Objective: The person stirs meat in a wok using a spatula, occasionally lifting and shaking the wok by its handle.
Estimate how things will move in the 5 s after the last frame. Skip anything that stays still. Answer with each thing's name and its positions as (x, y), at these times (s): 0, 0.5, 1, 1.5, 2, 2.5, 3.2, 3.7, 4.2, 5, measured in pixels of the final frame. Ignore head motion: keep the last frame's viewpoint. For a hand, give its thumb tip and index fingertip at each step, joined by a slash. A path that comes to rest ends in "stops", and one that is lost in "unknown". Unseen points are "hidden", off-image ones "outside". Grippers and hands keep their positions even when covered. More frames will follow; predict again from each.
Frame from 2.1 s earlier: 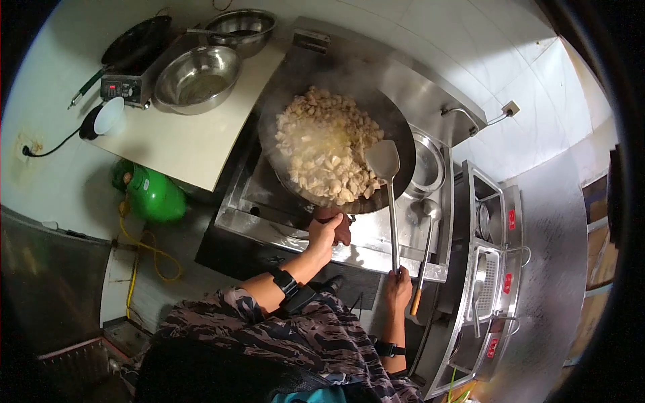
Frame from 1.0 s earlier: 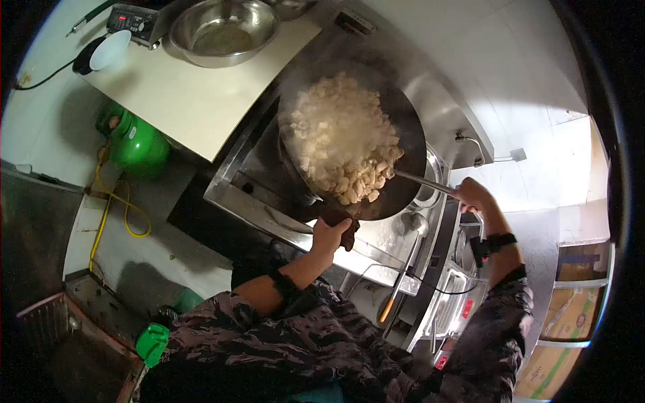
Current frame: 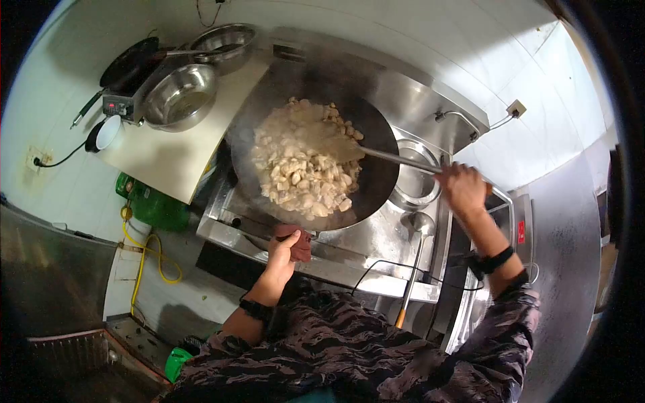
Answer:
large black wok with meat: (313, 156) (307, 155) (313, 153) (311, 153) (313, 154) (307, 155) (301, 156) stops
metal spatula with wooden handle: (403, 161) (378, 137) (370, 151) (363, 85) (342, 119) (423, 159) (344, 159) (392, 161) (371, 162) (412, 170)
right hand: (440, 177)/(448, 172) (401, 138)/(414, 137) (396, 164)/(410, 160) (386, 82)/(399, 81) (378, 117)/(395, 112) (447, 148)/(470, 150) (357, 169)/(374, 175) (423, 176)/(443, 177) (394, 176)/(406, 171) (442, 169)/(463, 171)

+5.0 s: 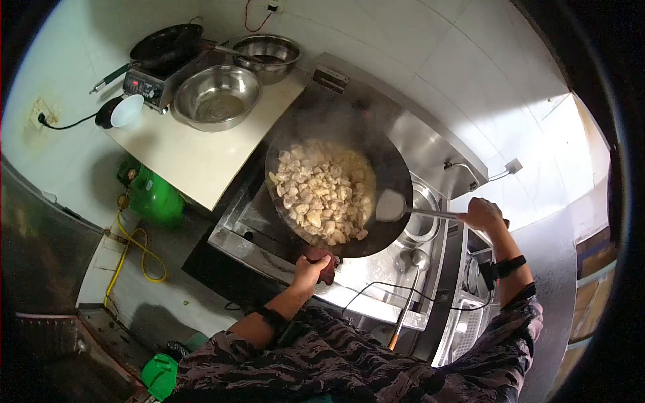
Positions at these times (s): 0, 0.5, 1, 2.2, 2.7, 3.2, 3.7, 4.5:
large black wok with meat: (339, 185) (338, 188) (355, 189) (333, 189) (340, 187) (353, 189) (339, 188) (325, 189)
metal spatula with wooden handle: (433, 214) (374, 236) (353, 224) (387, 245) (335, 224) (364, 249) (363, 251) (363, 256)
right hand: (458, 216)/(473, 219) (387, 240)/(396, 254) (358, 225)/(353, 234) (421, 240)/(426, 255) (341, 226)/(339, 237) (382, 274)/(373, 284) (394, 256)/(392, 273) (399, 260)/(400, 277)

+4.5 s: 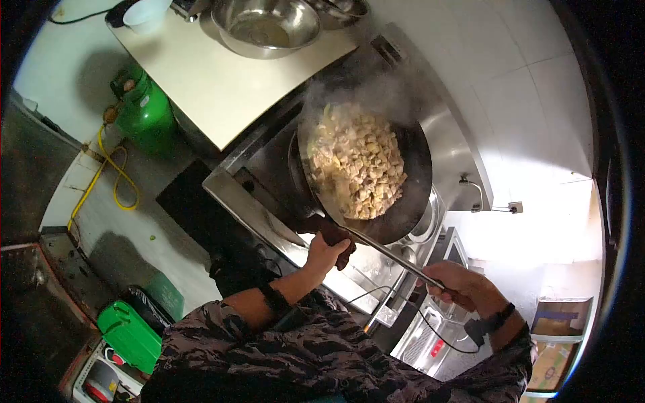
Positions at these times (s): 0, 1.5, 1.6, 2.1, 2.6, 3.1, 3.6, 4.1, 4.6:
large black wok with meat: (364, 165) (376, 172) (378, 172) (365, 165) (377, 168) (381, 167) stops
metal spatula with wooden handle: (388, 254) (436, 246) (445, 241) (401, 218) (385, 204) (413, 230) (451, 221) (401, 196) (423, 230)
right hand: (425, 269)/(420, 286) (471, 265)/(471, 271) (483, 253)/(485, 264) (414, 227)/(420, 242) (393, 214)/(397, 224) (430, 258)/(439, 252) (460, 225)/(471, 230) (404, 206)/(408, 212) (437, 256)/(444, 254)

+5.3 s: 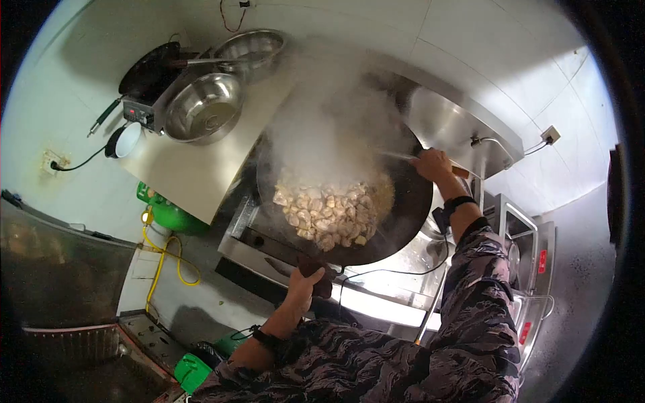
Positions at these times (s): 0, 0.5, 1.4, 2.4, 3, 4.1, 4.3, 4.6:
large black wok with meat: (345, 183) (345, 185) (333, 187) (328, 189) (329, 187) (326, 194) (327, 192) (333, 185)
metal spatula with wooden handle: (401, 156) (406, 182) (391, 196) (451, 226) (367, 216) (421, 220) (396, 204) (378, 189)
right hand: (413, 160)/(424, 161) (428, 197)/(438, 191) (402, 202)/(413, 205) (474, 232)/(490, 238) (370, 221)/(379, 234) (443, 238)/(449, 236) (401, 218)/(412, 214) (392, 206)/(400, 206)

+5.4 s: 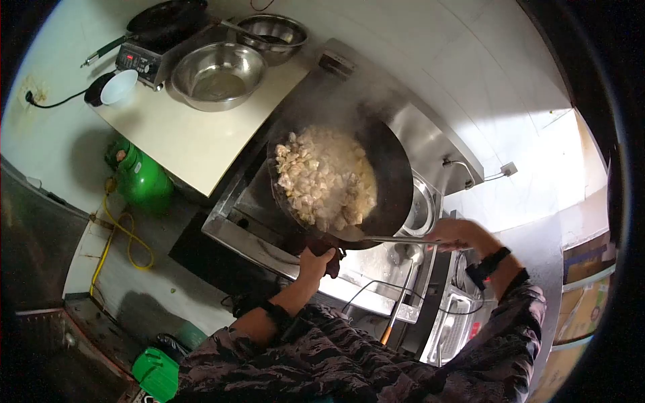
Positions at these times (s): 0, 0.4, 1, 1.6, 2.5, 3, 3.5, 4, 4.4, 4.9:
large black wok with meat: (340, 176) (347, 175) (360, 178) (367, 179) (357, 177) (334, 174) (331, 172) (342, 172) stops
metal spatula with wooden handle: (395, 239) (352, 219) (375, 224) (393, 256) (394, 252) (375, 255) (328, 209) (346, 202) (383, 245) (413, 240)
right hand: (425, 240)/(430, 252) (347, 205)/(349, 220) (382, 235)/(372, 242) (397, 294)/(384, 286) (398, 301)/(387, 288) (429, 274)/(421, 269) (339, 224)/(338, 229) (358, 219)/(352, 225) (411, 275)/(404, 270) (459, 243)/(456, 246)

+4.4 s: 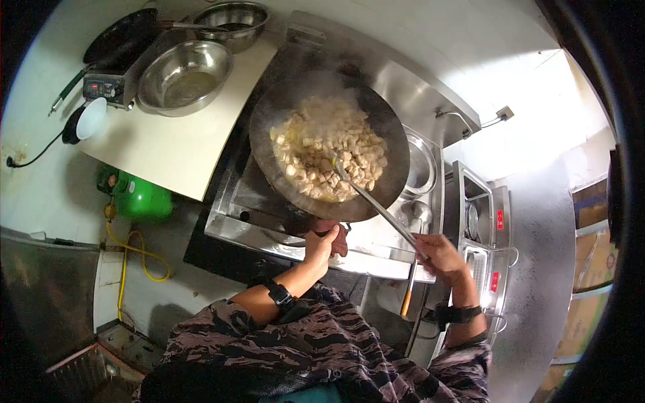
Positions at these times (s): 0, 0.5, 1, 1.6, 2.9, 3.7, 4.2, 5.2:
large black wok with meat: (330, 148) (325, 148) (327, 146) (337, 147) (340, 148) (348, 144) stops
metal spatula with wooden handle: (385, 215) (415, 205) (369, 190) (364, 177) (384, 157) (443, 135) (374, 127) (382, 128)
right hand: (419, 242)/(411, 237) (464, 204)/(461, 206) (387, 200)/(390, 208) (382, 198)/(386, 188) (392, 165)/(401, 172) (454, 138)/(464, 139) (389, 138)/(395, 136) (397, 137)/(400, 138)

